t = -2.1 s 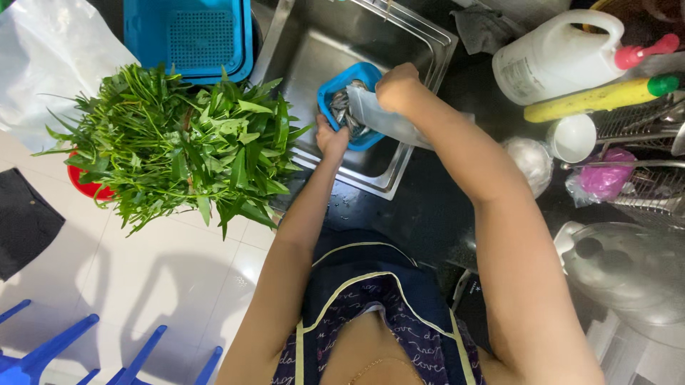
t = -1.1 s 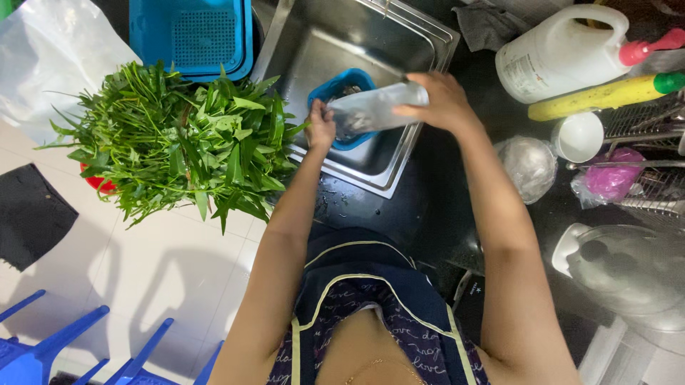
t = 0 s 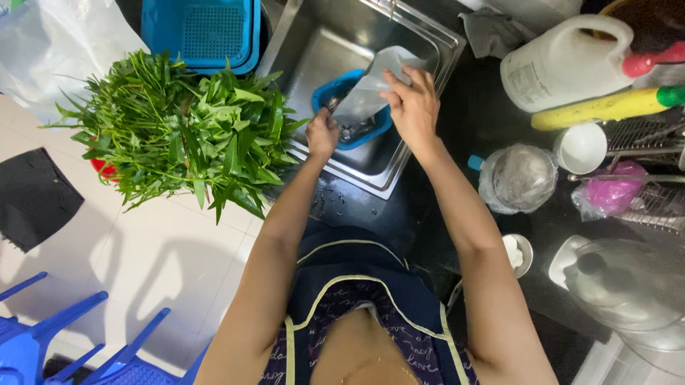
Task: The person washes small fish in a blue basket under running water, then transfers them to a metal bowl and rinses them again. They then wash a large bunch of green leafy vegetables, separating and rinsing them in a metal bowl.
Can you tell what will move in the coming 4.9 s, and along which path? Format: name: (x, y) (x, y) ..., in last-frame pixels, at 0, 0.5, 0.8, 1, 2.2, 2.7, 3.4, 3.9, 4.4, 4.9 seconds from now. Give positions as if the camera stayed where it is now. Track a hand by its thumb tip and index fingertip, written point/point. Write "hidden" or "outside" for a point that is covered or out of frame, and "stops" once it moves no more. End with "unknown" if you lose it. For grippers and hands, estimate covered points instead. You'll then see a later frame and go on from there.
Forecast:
translucent plastic pouch: (372, 86) (388, 88) (428, 71) (438, 67) (480, 62) stops
small blue strainer basket: (352, 108) (356, 115) (358, 107) (356, 105) (355, 99) stops
batch of small silver fish: (351, 122) (351, 122) (351, 122) (351, 122) (352, 102) stops
left hand: (333, 123)/(330, 118) (332, 116)/(319, 94) (331, 127)/(323, 105) (332, 128)/(331, 109) (334, 127)/(336, 113) stops
right hand: (382, 96)/(385, 74) (400, 98)/(406, 77) (470, 92)/(471, 94) (478, 108)/(474, 110) (362, 127)/(354, 109) (359, 127)/(361, 108) (353, 128)/(353, 102) (360, 130)/(364, 115) (353, 120)/(353, 109) (358, 124)/(364, 111)

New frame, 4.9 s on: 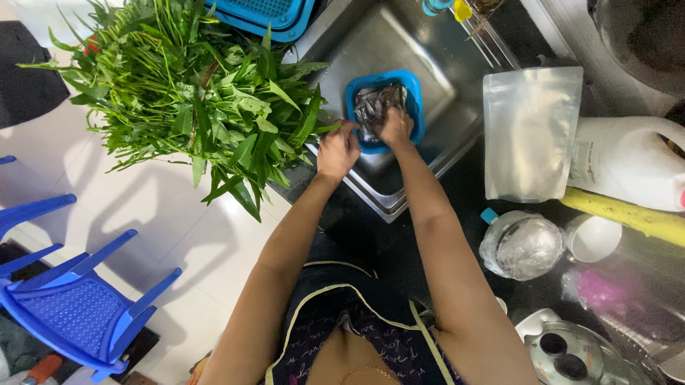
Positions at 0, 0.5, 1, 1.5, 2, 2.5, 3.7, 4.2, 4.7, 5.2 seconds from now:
right hand: (376, 127)/(387, 115) (377, 126)/(379, 112) (375, 122)/(387, 110) (372, 124)/(380, 113) (375, 124)/(376, 112) (373, 125)/(375, 117) (373, 121)/(377, 113) (372, 125)/(370, 118) (363, 126)/(367, 112) (368, 133)/(371, 106)

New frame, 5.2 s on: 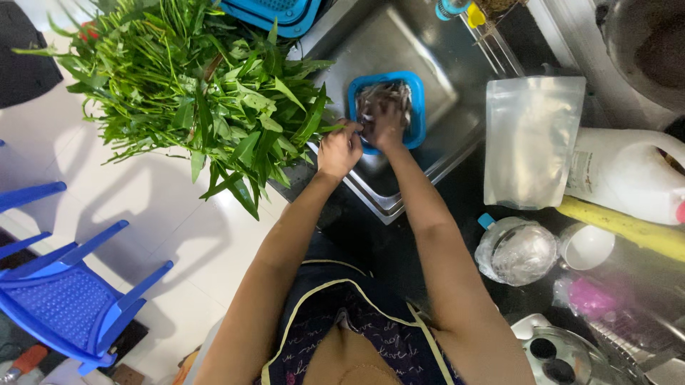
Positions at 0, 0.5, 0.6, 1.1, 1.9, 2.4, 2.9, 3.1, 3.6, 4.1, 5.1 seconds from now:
small blue strainer basket: (386, 110) (389, 113) (389, 112) (384, 111) (374, 95) (371, 91) (360, 80) (363, 80) (364, 81) (363, 80) (369, 107)
small blue plastic basin: hidden hidden hidden (391, 145) (391, 145) (380, 129) (398, 104) (410, 98) (432, 90) (439, 89) (384, 122)
batch of small silver fish: (383, 106) (381, 112) (383, 109) (382, 114) (370, 96) (363, 88) (352, 79) (355, 80) (356, 80) (355, 81) (365, 108)
left hand: (354, 137)/(360, 129) (356, 135)/(361, 129) (356, 135)/(362, 129) (353, 134)/(360, 129) (344, 115)/(338, 120) (340, 114)/(333, 102) (335, 111)/(327, 111) (336, 112)/(326, 102) (337, 112)/(322, 93) (337, 109)/(322, 90) (340, 107)/(329, 89)
right hand: (370, 130)/(375, 102) (382, 120)/(395, 89) (379, 123)/(380, 106) (413, 115)/(423, 106) (416, 104)/(415, 99) (401, 127)/(402, 124) (406, 117)/(406, 116) (418, 115)/(416, 108) (434, 109)/(442, 103) (423, 108)/(438, 92) (413, 113)/(420, 93)

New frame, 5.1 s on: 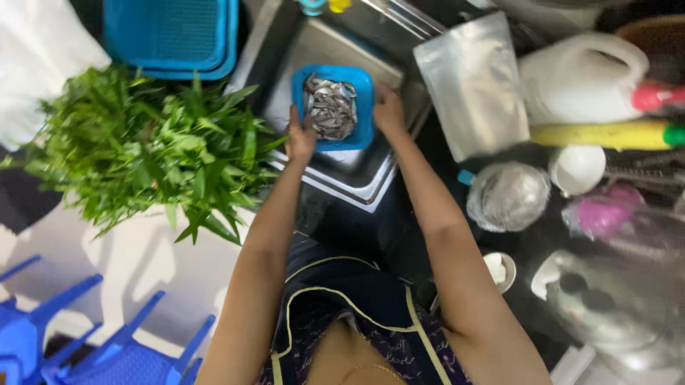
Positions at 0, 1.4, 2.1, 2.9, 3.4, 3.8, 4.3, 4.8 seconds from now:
metal bowl with blue handles: (507, 196) (481, 193) (468, 195) (458, 209) (465, 210) (461, 207) stops
clear plastic wrap: (511, 195) (490, 191) (473, 179) (457, 190) (465, 190) (462, 187) (471, 187) (468, 180)
left hand: (310, 117)/(295, 104) (436, 186)/(438, 175) (426, 186)/(431, 177) (419, 197)/(424, 186) (447, 184)/(438, 182) (438, 167)/(427, 175) (448, 184)/(446, 177) (439, 172)/(436, 168)
right hand: (379, 95)/(377, 74) (504, 187)/(501, 189) (478, 152)/(480, 148) (453, 148)/(450, 148) (439, 224)/(463, 203) (442, 221)/(458, 199) (487, 207)/(489, 199) (487, 195)/(484, 190)

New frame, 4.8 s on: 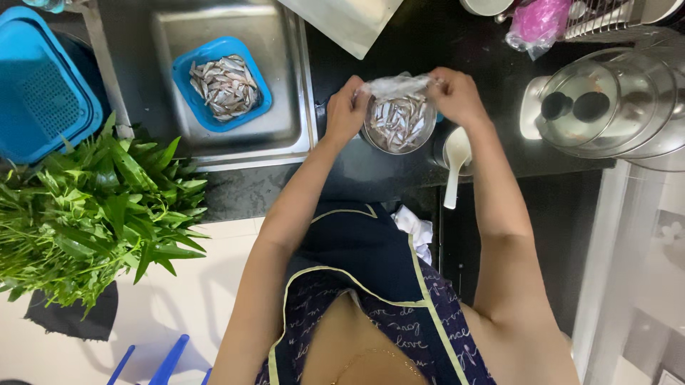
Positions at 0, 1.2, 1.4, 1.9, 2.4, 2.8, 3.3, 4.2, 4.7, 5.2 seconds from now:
metal bowl with blue handles: (398, 118) (404, 139) (368, 101) (274, 78) (248, 78) (236, 64) (227, 57) (214, 53) (225, 55) (231, 59)
clear plastic wrap: (398, 84) (435, 48) (449, 66) (429, 47) stops
batch of small pale silver fish: (397, 122) (396, 141) (351, 109) (217, 104) (186, 120) (190, 84) (176, 80) (165, 82) (172, 76) (176, 84)
metal faucet handle: hidden hidden hidden hidden hidden hidden (136, 2) outside outside hidden
left hand: (366, 94)/(362, 92) (376, 142)/(369, 122) (340, 121)/(330, 97) (270, 113)/(253, 101) (255, 107)/(240, 100) (247, 89)/(238, 97) (239, 83)/(231, 90) (230, 78)/(220, 86) (237, 83)/(228, 89) (242, 88)/(235, 91)
right hand: (430, 87)/(426, 83) (462, 53)/(468, 20) (441, 54)/(461, 23) (330, 69)/(317, 59) (261, 80)/(230, 75) (186, 18)/outside (171, 26)/(140, 1) (202, 23)/(198, 24) outside (260, 85)/(217, 49)

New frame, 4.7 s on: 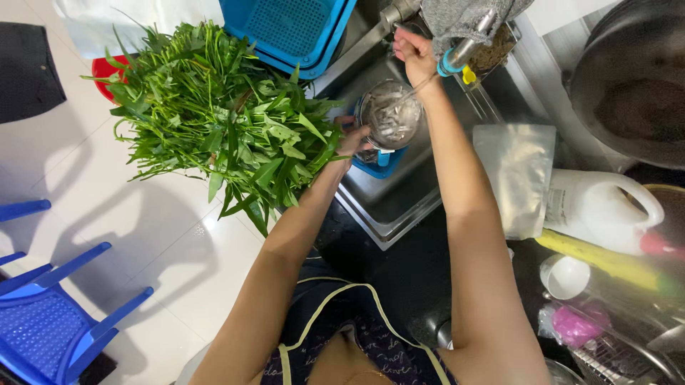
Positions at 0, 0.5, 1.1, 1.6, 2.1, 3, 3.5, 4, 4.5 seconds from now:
metal bowl with blue handles: (390, 114) (389, 121) (389, 132) (389, 128) (389, 129) (374, 112) (378, 112) (391, 113) (393, 110)
batch of small pale silver fish: (391, 117) (382, 124) (377, 131) (383, 131) (382, 124) hidden hidden hidden hidden
left hand: (368, 129)/(352, 119) (365, 134)/(353, 124) (367, 140)/(354, 127) (366, 138)/(354, 126) (367, 138)/(354, 125) (370, 144)/(359, 109) (372, 130)/(349, 103) (372, 126)/(357, 112) (375, 124)/(357, 109)
right hand: (403, 41)/(398, 32) (376, 146)/(386, 103) (377, 142)/(384, 113) (397, 132)/(389, 107) (381, 142)/(384, 116) (398, 145)/(396, 139) (422, 100)/(420, 93) (405, 53)/(401, 29) (390, 95)/(390, 88)

